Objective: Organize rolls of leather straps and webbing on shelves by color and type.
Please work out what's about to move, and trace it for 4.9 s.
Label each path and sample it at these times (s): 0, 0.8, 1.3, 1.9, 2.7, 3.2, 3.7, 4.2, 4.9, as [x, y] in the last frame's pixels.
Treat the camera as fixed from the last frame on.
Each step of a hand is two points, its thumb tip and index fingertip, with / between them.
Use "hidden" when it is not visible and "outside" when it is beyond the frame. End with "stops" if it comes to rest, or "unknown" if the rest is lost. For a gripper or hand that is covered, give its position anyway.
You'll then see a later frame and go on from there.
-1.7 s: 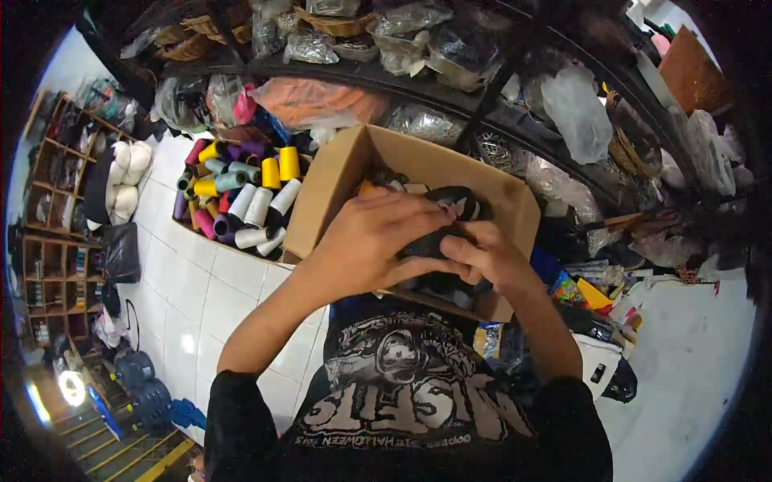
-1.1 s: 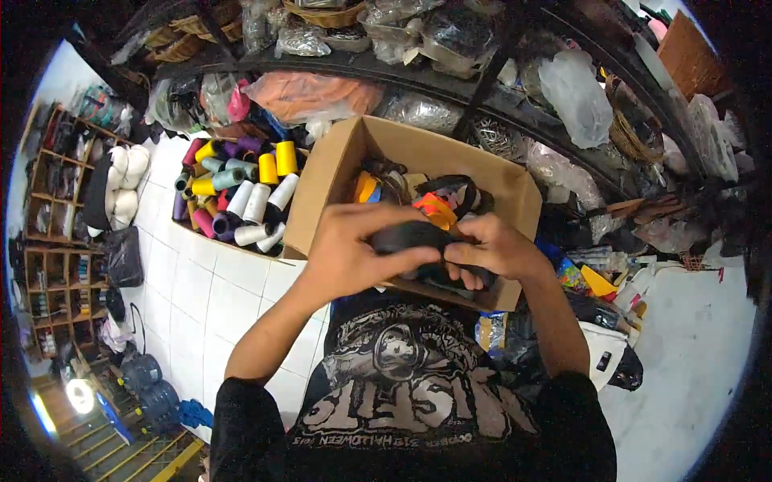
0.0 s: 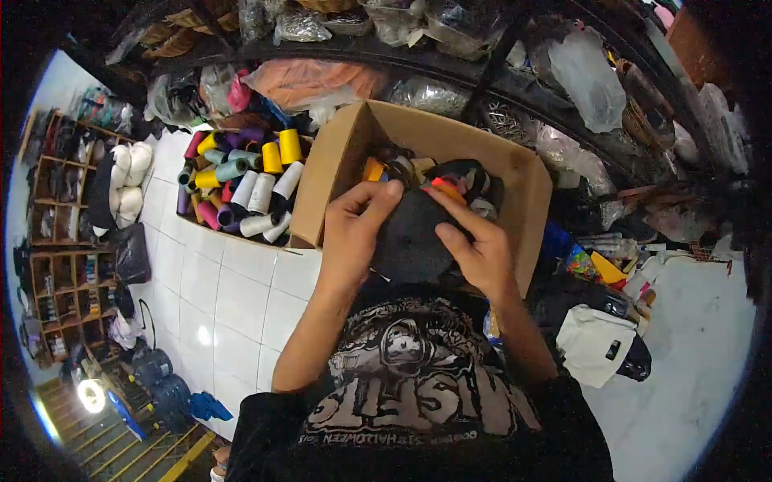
large black webbing roll: [410, 235] [430, 255] [430, 266] [430, 268] [413, 272] [401, 203] [420, 231] [420, 227] [440, 165]
left hand: [396, 190]/[404, 197] [414, 217]/[425, 220] [425, 232]/[424, 233] [425, 238]/[422, 237] [421, 251]/[416, 235] [370, 153]/[373, 151] [383, 179]/[396, 179] [440, 204]/[437, 193] [392, 112]/[415, 123]
right hand: [438, 230]/[440, 186] [454, 240]/[455, 209] [448, 245]/[450, 236] [445, 242]/[446, 236] [458, 268]/[459, 241] [437, 251]/[452, 184] [433, 244]/[447, 177] [434, 245]/[434, 159] [448, 176]/[474, 117]

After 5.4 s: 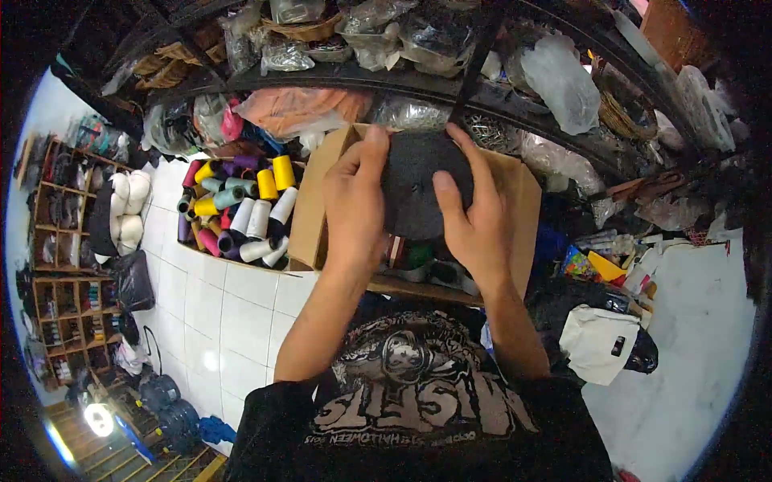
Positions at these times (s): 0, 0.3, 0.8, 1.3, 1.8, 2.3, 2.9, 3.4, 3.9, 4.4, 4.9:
large black webbing roll: [423, 184] [423, 211] [431, 152] [441, 174] [456, 201] [462, 182] hidden hidden hidden hidden hidden
left hand: [378, 131]/[403, 146] [433, 155]/[430, 163] [373, 101]/[411, 119] [413, 129]/[420, 133] [470, 183]/[469, 150] [476, 140]/[474, 130] unknown
right hand: [433, 183]/[454, 131] [436, 201]/[444, 150] [449, 174]/[489, 131] [471, 195]/[496, 150] [482, 219]/[488, 176] [460, 236]/[505, 141] unknown

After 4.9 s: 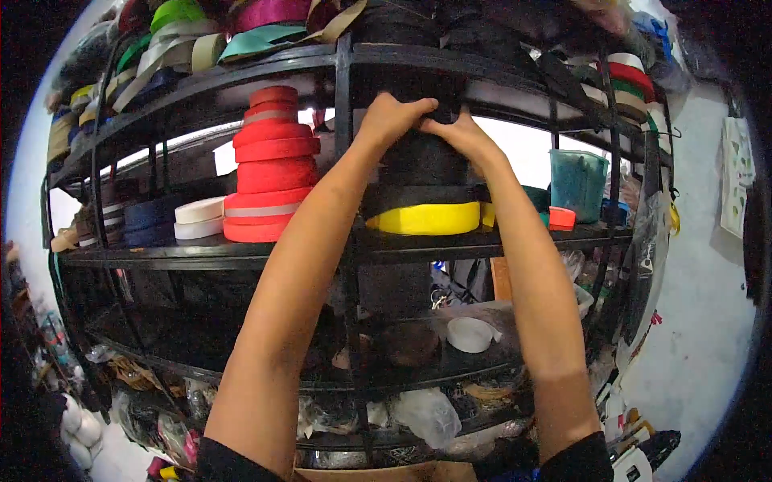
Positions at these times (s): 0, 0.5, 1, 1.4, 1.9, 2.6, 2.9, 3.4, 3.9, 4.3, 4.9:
large black webbing roll: [428, 123] [415, 143] hidden hidden hidden hidden hidden hidden hidden hidden hidden
medium black webbing roll: [425, 98] [411, 121] hidden hidden hidden hidden hidden hidden hidden hidden hidden
left hand: [435, 104]/[416, 111] [389, 144]/[364, 134] outside outside outside outside outside outside outside outside outside
right hand: [421, 128]/[451, 101] [524, 203]/[523, 180] outside outside outside outside outside outside outside outside outside

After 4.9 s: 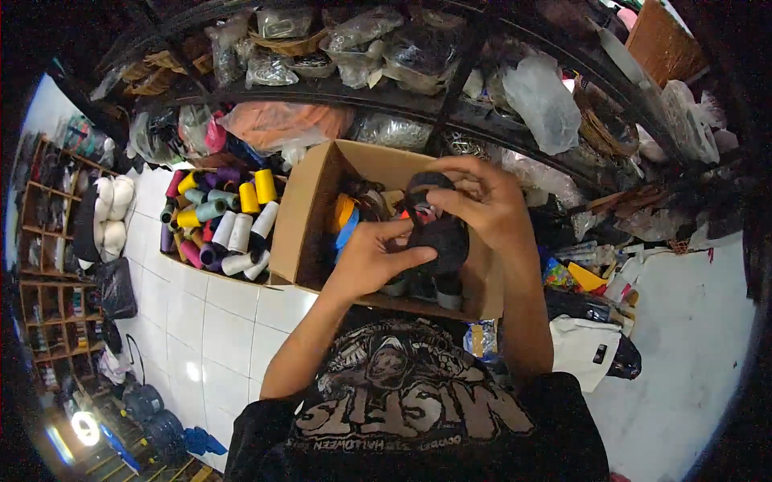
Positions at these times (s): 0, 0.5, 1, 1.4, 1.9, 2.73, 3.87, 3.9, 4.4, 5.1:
small black webbing roll: [439, 245] [423, 211] [441, 206] [456, 229] [468, 216] [435, 155] [426, 194] [428, 198] [432, 198] [414, 224]
left hand: [425, 256]/[416, 244] [410, 220]/[409, 194] [410, 230]/[408, 210] [440, 255]/[455, 182] [451, 232]/[449, 194] [414, 159]/[411, 132] [418, 210]/[415, 211] [419, 213]/[417, 214] [427, 227]/[429, 205] [406, 247]/[409, 218]
right hand: [437, 192]/[435, 167] [436, 226]/[439, 194] [447, 207]/[445, 189] [453, 246]/[455, 208] [473, 238]/[476, 194] [401, 212]/[430, 155] [440, 229]/[464, 164] [441, 235]/[462, 167] [428, 240]/[456, 173] [427, 262]/[448, 197]

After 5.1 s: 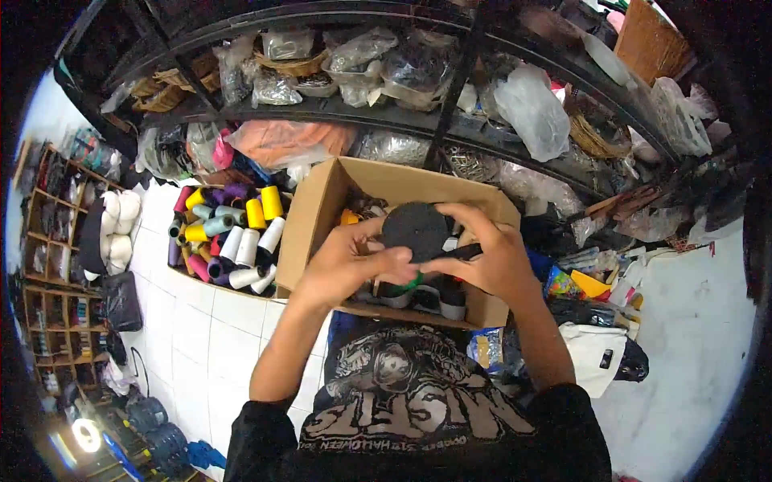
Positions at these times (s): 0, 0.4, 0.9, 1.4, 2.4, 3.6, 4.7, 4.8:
small black webbing roll: [415, 231] [421, 223] [420, 220] [425, 231] [433, 225] [414, 225] [427, 226] [427, 233]
left hand: [407, 253]/[410, 227] [412, 243]/[411, 216] [420, 243]/[416, 215] [424, 261]/[421, 217] [419, 237]/[430, 230] [421, 254]/[412, 209] [400, 248]/[408, 232] [395, 240]/[403, 226]

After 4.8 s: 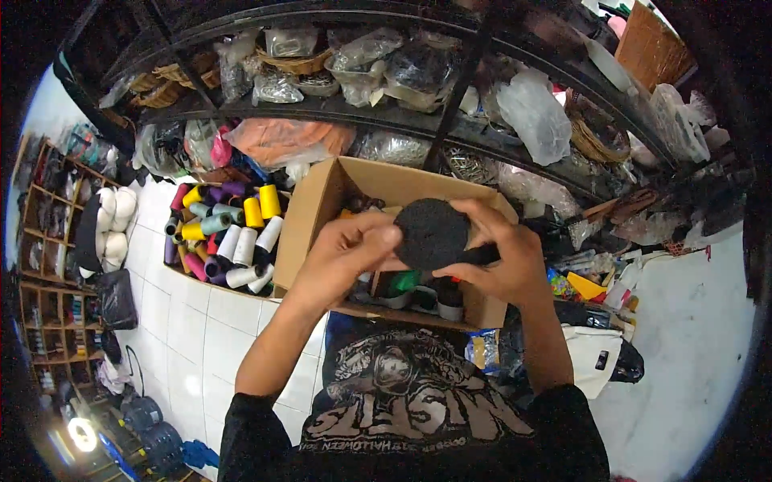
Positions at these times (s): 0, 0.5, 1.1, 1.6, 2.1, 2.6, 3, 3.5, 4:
small black webbing roll: [431, 234] [404, 249] [417, 252] [428, 240] [432, 254] [428, 251] [441, 275] [467, 205] [635, 68]
left hand: [399, 241]/[406, 227] [396, 221]/[401, 217] [418, 259]/[421, 235] [412, 261]/[419, 242] [417, 274]/[423, 245] [422, 273]/[430, 237] [420, 290]/[449, 259] [467, 237]/[461, 206] [534, 129]/[506, 79]
right hand: [441, 280]/[456, 202] [420, 290]/[422, 220] [430, 288]/[429, 217] [442, 285]/[442, 205] [453, 287]/[448, 211] [458, 285]/[457, 214] [451, 327]/[437, 217] [461, 236]/[517, 165] [628, 88]/[664, 53]

